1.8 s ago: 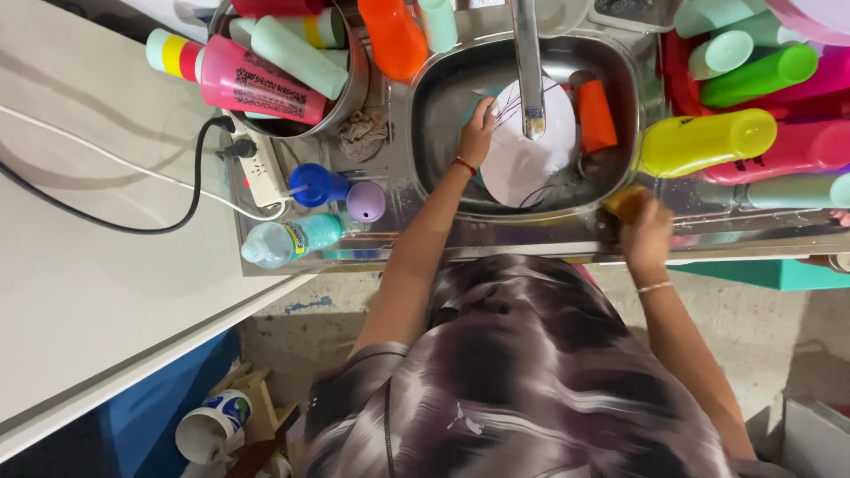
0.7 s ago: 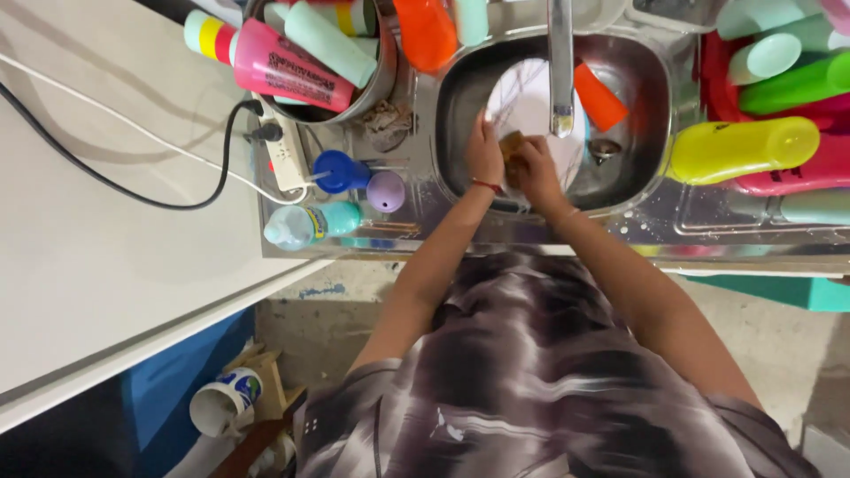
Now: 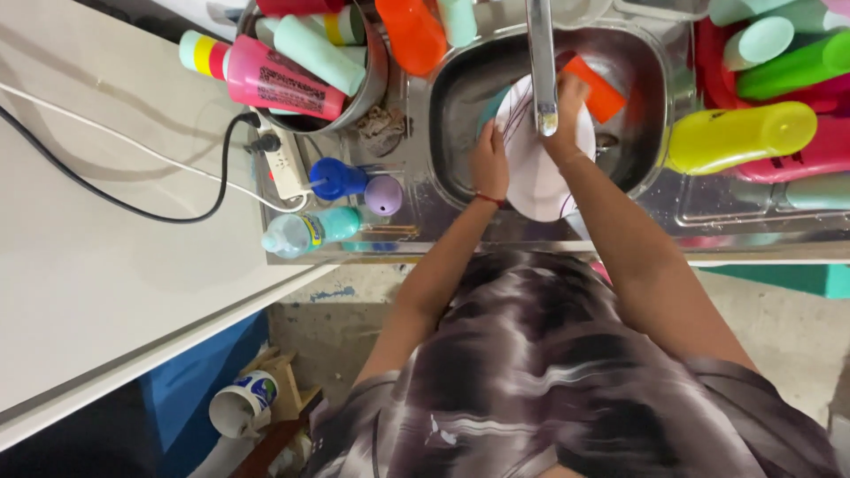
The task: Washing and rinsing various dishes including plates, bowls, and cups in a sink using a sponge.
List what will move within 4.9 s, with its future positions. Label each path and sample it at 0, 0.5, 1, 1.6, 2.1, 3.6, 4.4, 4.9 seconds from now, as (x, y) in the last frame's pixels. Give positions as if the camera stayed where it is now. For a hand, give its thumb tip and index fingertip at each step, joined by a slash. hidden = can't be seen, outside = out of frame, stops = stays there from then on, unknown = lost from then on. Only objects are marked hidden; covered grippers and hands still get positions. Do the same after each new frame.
white plate with dark line pattern: (545, 150) (525, 132) (525, 126) (532, 114) (562, 124) (527, 153) (541, 152) hidden
yellow-orange sponge: (563, 88) (577, 133) (526, 165) (659, 210) (665, 222) stops
left hand: (498, 127)/(497, 116) (475, 117)/(474, 101) (464, 116)/(461, 108) (481, 144)/(470, 131) (504, 164)/(494, 151) (468, 158)/(469, 149) (499, 176)/(501, 172) (478, 156)/(465, 139)
right hand: (549, 87)/(551, 94) (599, 105)/(591, 115) (516, 172)/(517, 152) (656, 227)/(667, 209) (595, 153)/(620, 134) (559, 144)/(560, 119) (565, 164)/(560, 160) unknown

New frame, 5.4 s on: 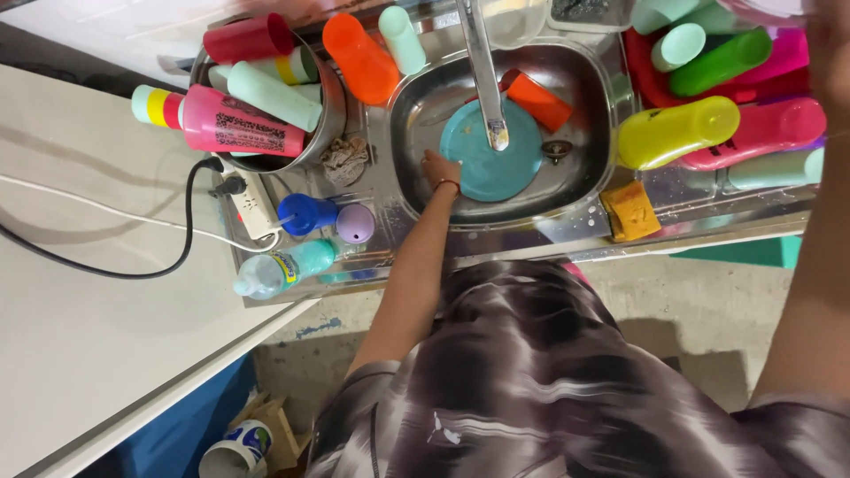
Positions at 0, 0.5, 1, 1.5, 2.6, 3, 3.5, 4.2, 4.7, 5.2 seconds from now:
yellow-orange sponge: (630, 211) (621, 205) (470, 145) (467, 134) (517, 170) (462, 157) (509, 108) (469, 152) (508, 173) (492, 178)
turquoise plastic plate: (490, 150) (451, 97) (480, 155) (495, 143) (503, 173) (518, 161) (507, 154) (519, 99) hidden (432, 140)
left hand: (459, 160)/(433, 153) (449, 137)/(440, 127) (451, 143)/(448, 129) (453, 140)/(448, 134) (438, 143)/(434, 135) (439, 145)/(436, 138) (449, 147)/(445, 137) (443, 148)/(445, 143) (428, 152)/(429, 149) (413, 159)/(413, 155)
right hand: (784, 28)/(786, 26) (610, 222)/(621, 193) (475, 142)/(476, 136) (461, 152)/(453, 141) (514, 168)/(507, 154) (468, 160)/(458, 148) (506, 114)/(498, 102) (472, 168)/(466, 151) (503, 168)/(512, 146) (489, 173)/(488, 165)

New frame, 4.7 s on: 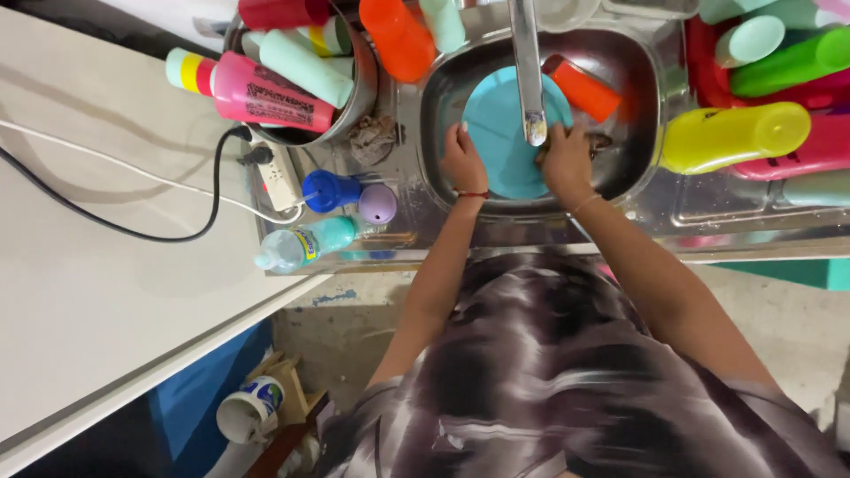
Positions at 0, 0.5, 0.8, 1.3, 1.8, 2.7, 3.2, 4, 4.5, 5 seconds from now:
yellow-orange sponge: (546, 155) (529, 161) (617, 149) (664, 203) (675, 219) (675, 219) (675, 219) (675, 219) (675, 219) (546, 147)
turquoise plastic plate: (518, 133) (509, 126) (543, 133) (509, 124) (536, 119) (548, 122) (533, 155) hidden hidden hidden
pink plastic plate: (513, 151) (513, 151) (513, 151) (513, 151) (513, 151) (513, 151) (513, 151) (551, 147) (537, 142) (592, 195)
left hand: (464, 127)/(464, 123) (447, 133)/(447, 129) (486, 134)/(476, 130) (491, 144)/(473, 126) (510, 162)/(488, 142) (492, 146)/(492, 135) (493, 169)/(488, 159) (495, 147)/(472, 134) (484, 130)/(480, 121) (500, 128)/(501, 108)
right hand: (541, 149)/(553, 126) (526, 154)/(526, 145) (626, 154)/(628, 141) (653, 219)/(673, 199) (572, 151)/(588, 132) (550, 174)/(529, 161) (556, 183)/(544, 165) unknown

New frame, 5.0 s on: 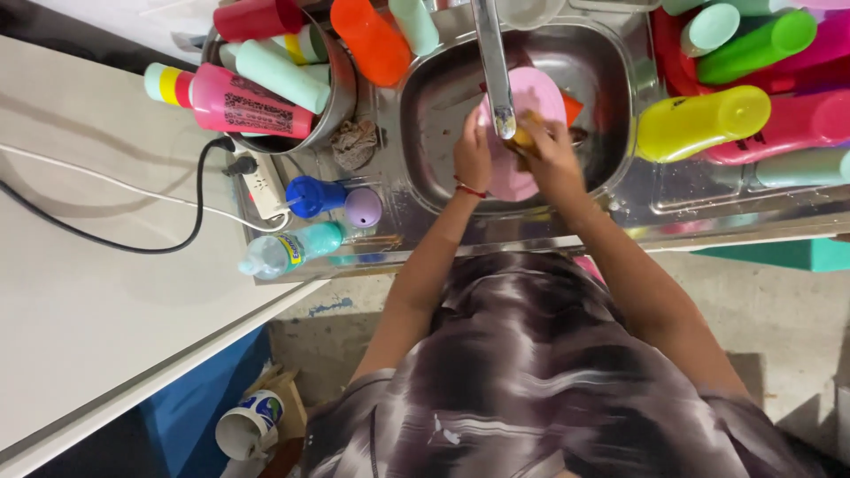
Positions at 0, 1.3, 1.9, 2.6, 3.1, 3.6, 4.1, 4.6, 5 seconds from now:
yellow-orange sponge: (523, 138) (486, 157) (494, 155) (498, 156) (508, 150) (638, 184) (651, 199) stops
pink plastic plate: (523, 134) (495, 110) (448, 95) (481, 97) (500, 98) (482, 83) (509, 116) (472, 121) (491, 104)
left hand: (479, 124)/(480, 105) (425, 121)/(423, 107) (434, 119)/(432, 108) (441, 127)/(439, 115) (448, 116)/(449, 110) (477, 144)/(459, 132) (488, 155)/(470, 142) (512, 164)/(521, 149) (485, 140)/(464, 108)
right hand: (522, 148)/(526, 121) (482, 163)/(476, 155) (498, 163)/(490, 154) (500, 164)/(493, 155) (512, 153)/(505, 147) (636, 198)/(640, 182) (558, 143)/(573, 125) (554, 110)/(541, 103) (579, 119)/(563, 118)

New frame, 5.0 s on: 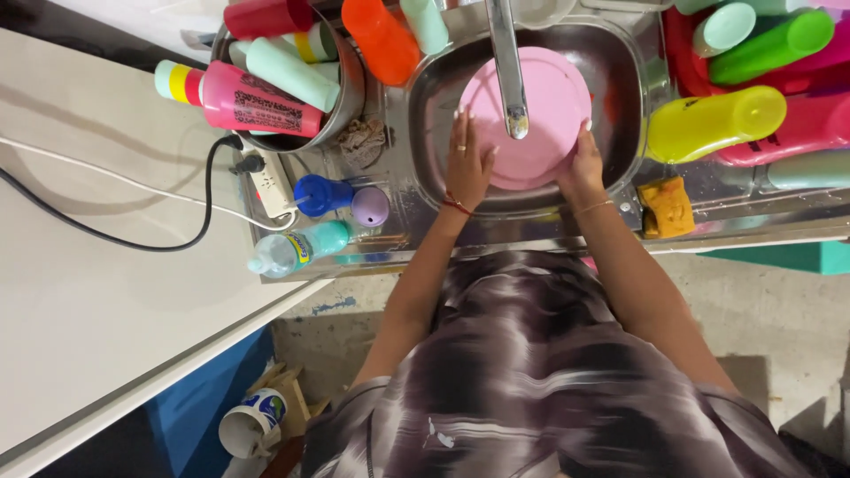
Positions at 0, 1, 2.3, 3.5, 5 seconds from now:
yellow-orange sponge: (665, 207) (654, 195) (488, 138) (628, 182) (628, 182)
pink plastic plate: (525, 118) (494, 152) (506, 156) (502, 174) hidden
left hand: (494, 144)/(474, 111) (483, 169)/(476, 149) (493, 174)/(488, 129) (466, 182)/(458, 181) (492, 175)/(488, 155)
right hand: (590, 122)/(574, 120) (653, 186)/(666, 183) (485, 139)/(498, 121) (548, 193)/(541, 171) outside

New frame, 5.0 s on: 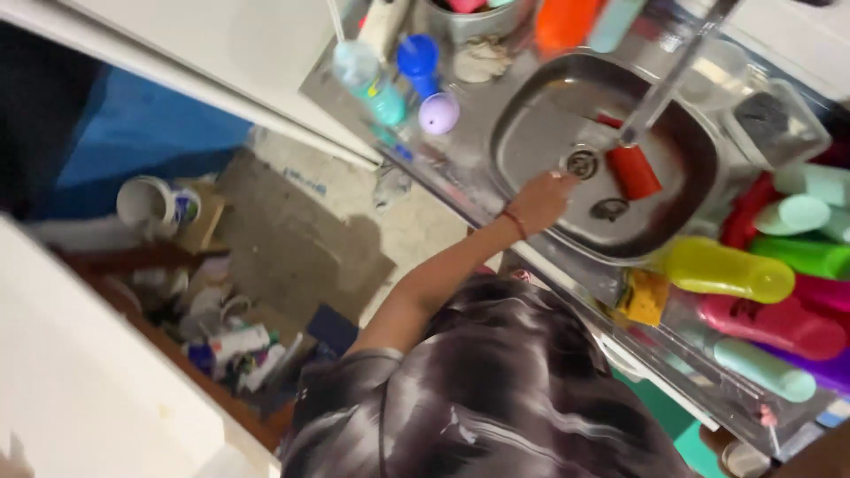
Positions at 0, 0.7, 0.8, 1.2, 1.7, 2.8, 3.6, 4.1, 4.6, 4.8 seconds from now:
blue plastic cup: (422, 73) (422, 73) (422, 73) (459, 60) (578, 200) (594, 150) (597, 152) (569, 139) (581, 166) (576, 164)
blue lid with straw: (417, 56) (417, 56) (417, 56) (456, 46) (577, 168) (460, 124) (471, 124) stops
left hand: (569, 198)/(581, 182) (526, 138)/(498, 111) (481, 96)/(435, 81) (480, 63)/(432, 29) (599, 197)/(608, 157) (458, 130)/(449, 114) (564, 131)/(573, 149) (542, 155)/(567, 139) (548, 160)/(545, 150) (557, 141)/(566, 145)
right hand: (784, 73)/(782, 45) (595, 232)/(598, 208) (598, 231)/(598, 213) (591, 226)/(590, 211) (550, 226)/(572, 185) (580, 167)/(619, 135) (596, 170)/(635, 130) (603, 145)/(602, 144) (595, 182)/(591, 181) (597, 177)/(599, 171)

